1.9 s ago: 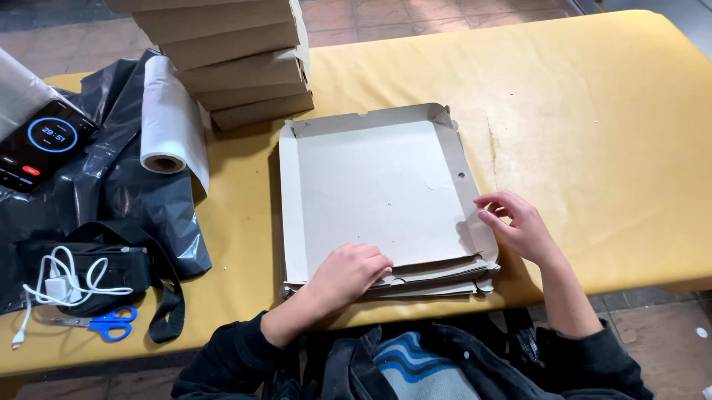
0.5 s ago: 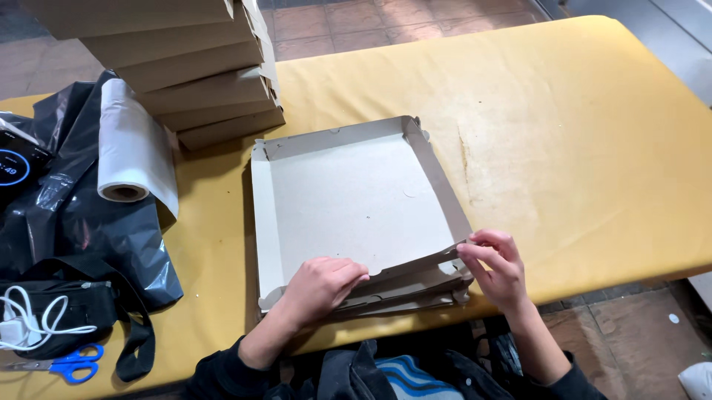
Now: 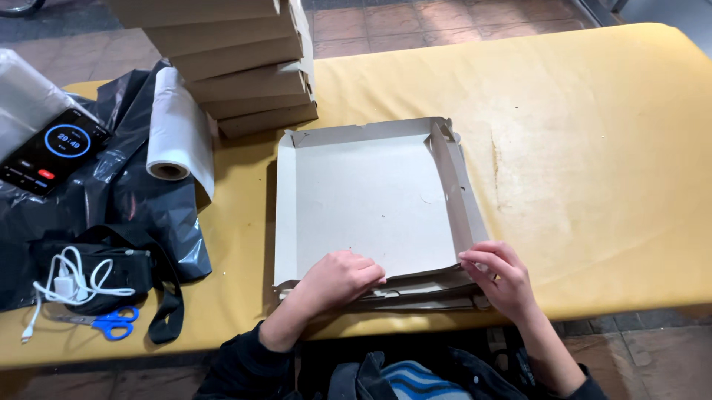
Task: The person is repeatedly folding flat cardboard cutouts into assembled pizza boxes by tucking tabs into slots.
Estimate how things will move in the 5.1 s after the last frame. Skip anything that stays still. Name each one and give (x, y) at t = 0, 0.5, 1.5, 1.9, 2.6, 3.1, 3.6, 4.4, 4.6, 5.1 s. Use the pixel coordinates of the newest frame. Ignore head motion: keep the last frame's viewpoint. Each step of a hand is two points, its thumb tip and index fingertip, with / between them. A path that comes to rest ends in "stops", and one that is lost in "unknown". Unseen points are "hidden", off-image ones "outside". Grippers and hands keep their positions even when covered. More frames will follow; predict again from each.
left hand: (383, 278)/(375, 277) (306, 291)/(307, 283) (380, 321)/(386, 319) (401, 300)/(415, 294) (396, 314)/(405, 310) (392, 307)/(393, 300) (397, 299)/(399, 294) (391, 301)/(396, 295) (391, 301)/(398, 297) (339, 279)/(342, 260)
right hand: (465, 260)/(463, 255) (467, 264)/(462, 260) (475, 223)/(485, 186) (430, 281)/(423, 255) (423, 317)/(428, 319) (406, 310)/(409, 308) (420, 308)/(410, 307) (408, 314)/(402, 311) (406, 316)/(395, 311) (435, 300)/(426, 289)

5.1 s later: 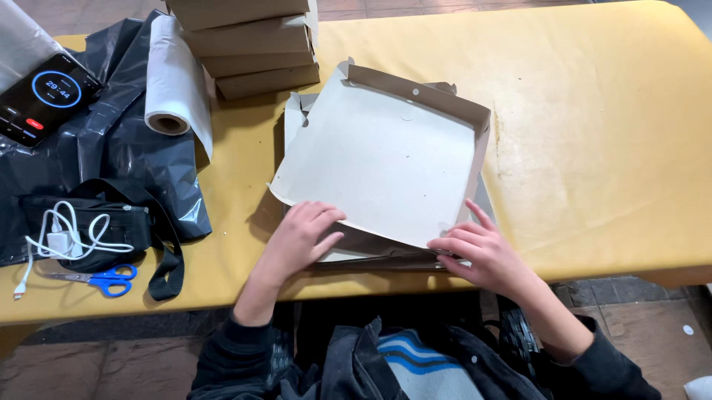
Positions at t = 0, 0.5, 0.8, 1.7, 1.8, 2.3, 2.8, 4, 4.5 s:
cardboard pizza box tray: (384, 162) (408, 157) (402, 157) (387, 148) (388, 148) (391, 151) (392, 147) (418, 165) (389, 163)
left hand: (342, 236)/(345, 217) (324, 232)/(326, 229) (359, 249)/(362, 251) (382, 242)/(390, 227) (384, 240)/(391, 227) (389, 249)/(385, 239) (378, 241)/(392, 233) (308, 218)/(314, 220) (330, 257)/(342, 264)
right hand: (437, 255)/(429, 244) (499, 228)/(498, 219) (507, 195)/(512, 177) (414, 259)/(398, 246) (404, 260)/(392, 254) (401, 265)/(391, 254) (394, 251)/(393, 243) (482, 253)/(481, 248) (493, 200)/(493, 187)

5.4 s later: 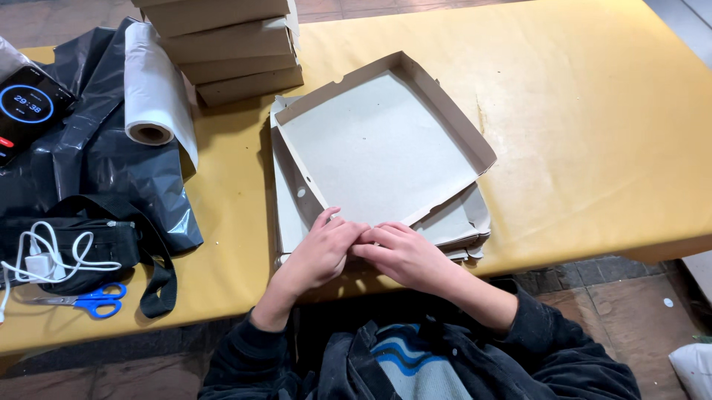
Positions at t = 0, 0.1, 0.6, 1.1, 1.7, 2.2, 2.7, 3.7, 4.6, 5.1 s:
cardboard pizza box tray: (380, 151) (381, 150) (383, 148) (383, 146) (383, 148) (401, 157) (446, 157) (568, 146) (569, 144) (580, 157)
left hand: (347, 242)/(371, 231) (345, 239)/(367, 230) (346, 223)/(346, 219) (346, 220)/(343, 223) (343, 224)/(344, 222) (353, 229)/(357, 207) (376, 225)/(350, 180) (522, 258)/(516, 215) (550, 254)/(554, 226) (522, 275)/(528, 266)
right hand: (362, 255)/(354, 251) (364, 250)/(357, 247) (361, 243)/(353, 240) (364, 251)/(357, 243) (352, 241)/(350, 226) (399, 249)/(397, 240) (517, 225)/(529, 207) (677, 186)/(669, 174) (681, 177)/(678, 162) (637, 164)/(641, 155)

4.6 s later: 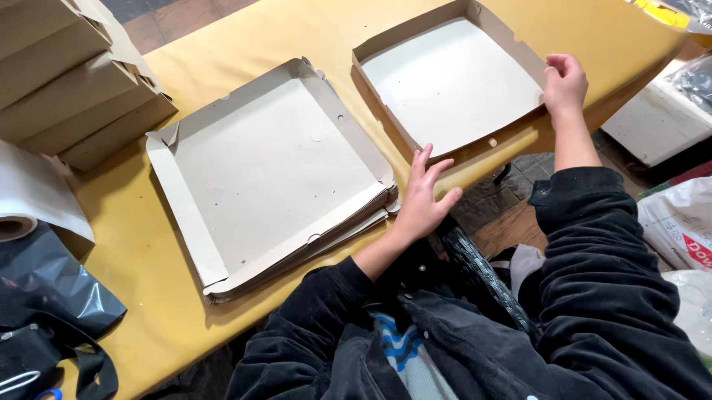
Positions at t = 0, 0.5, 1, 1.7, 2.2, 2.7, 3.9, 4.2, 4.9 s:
cardboard pizza box tray: (271, 176) (271, 176) (265, 184) (264, 181) (259, 183) (257, 188) (271, 178) (271, 183) (241, 181)
left hand: (459, 190)/(454, 162) (434, 222)/(436, 213) (341, 238)/(334, 214) (321, 217)/(318, 221) (311, 213)/(310, 213) (317, 213)/(316, 214) (284, 285)/(277, 277) (297, 290)/(296, 290) (345, 241)/(346, 236)
right hand: (553, 72)/(546, 59) (502, 77)/(501, 67) (403, 187)/(396, 182) (394, 176)/(387, 170) (388, 151)/(382, 126) (368, 167)/(378, 146) (399, 133)/(409, 140) (400, 122)/(410, 130) (350, 200)/(344, 153)

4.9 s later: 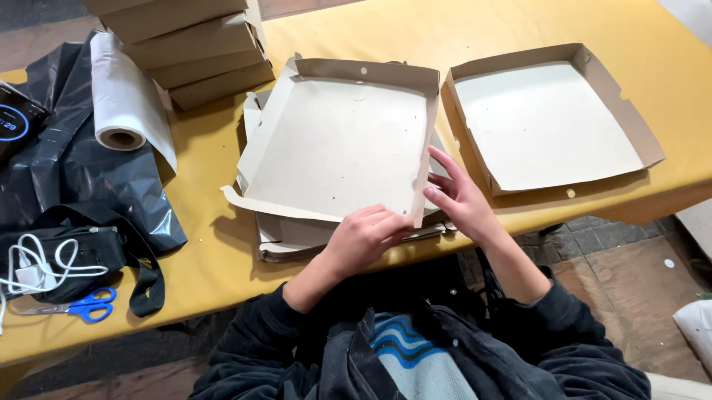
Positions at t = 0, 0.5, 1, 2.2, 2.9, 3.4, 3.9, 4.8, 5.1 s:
cardboard pizza box tray: (340, 144) (336, 144) (340, 140) (356, 137) (375, 134) (365, 134) (346, 132) (325, 136) (325, 136)
left hand: (408, 230)/(412, 225) (418, 219)/(415, 212) (406, 207)/(397, 199) (352, 203)/(352, 201) (324, 218)/(320, 203) (319, 225)/(325, 209) (337, 229)/(339, 219) (321, 220)/(323, 211) (325, 217)/(326, 212)
right hand: (425, 193)/(430, 149) (420, 210)/(430, 152) (423, 202)/(435, 153) (456, 171)/(468, 146) (502, 151)/(497, 142) (489, 122)/(483, 121) (462, 105)/(466, 118) (376, 230)/(366, 228) (368, 234)/(357, 239)

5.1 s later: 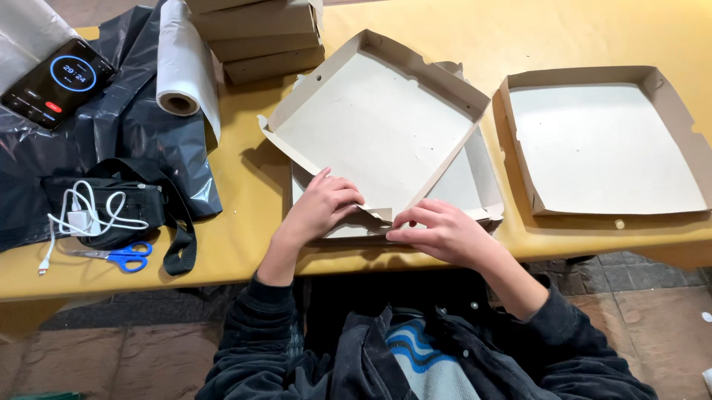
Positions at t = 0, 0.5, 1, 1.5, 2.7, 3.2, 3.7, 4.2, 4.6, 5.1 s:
cardboard pizza box tray: (375, 129) (374, 126) (376, 123) (390, 133) (415, 132) (414, 134) (404, 145) stops
left hand: (359, 209)/(361, 204) (363, 205)/(361, 202) (372, 205)/(367, 202) (344, 204)/(343, 196) (321, 204)/(330, 203) (335, 204)/(335, 203) (388, 242)/(387, 237) (412, 242)/(410, 235) (408, 240)/(411, 237) (397, 247)/(413, 226)
right hand: (404, 233)/(393, 236) (394, 224)/(384, 225) (383, 212)/(379, 200) (431, 219)/(432, 214) (494, 199)/(490, 182) (517, 192)/(514, 168) (491, 192)/(500, 157) (441, 248)/(432, 231) (418, 253)/(410, 245) (414, 250)/(404, 240)

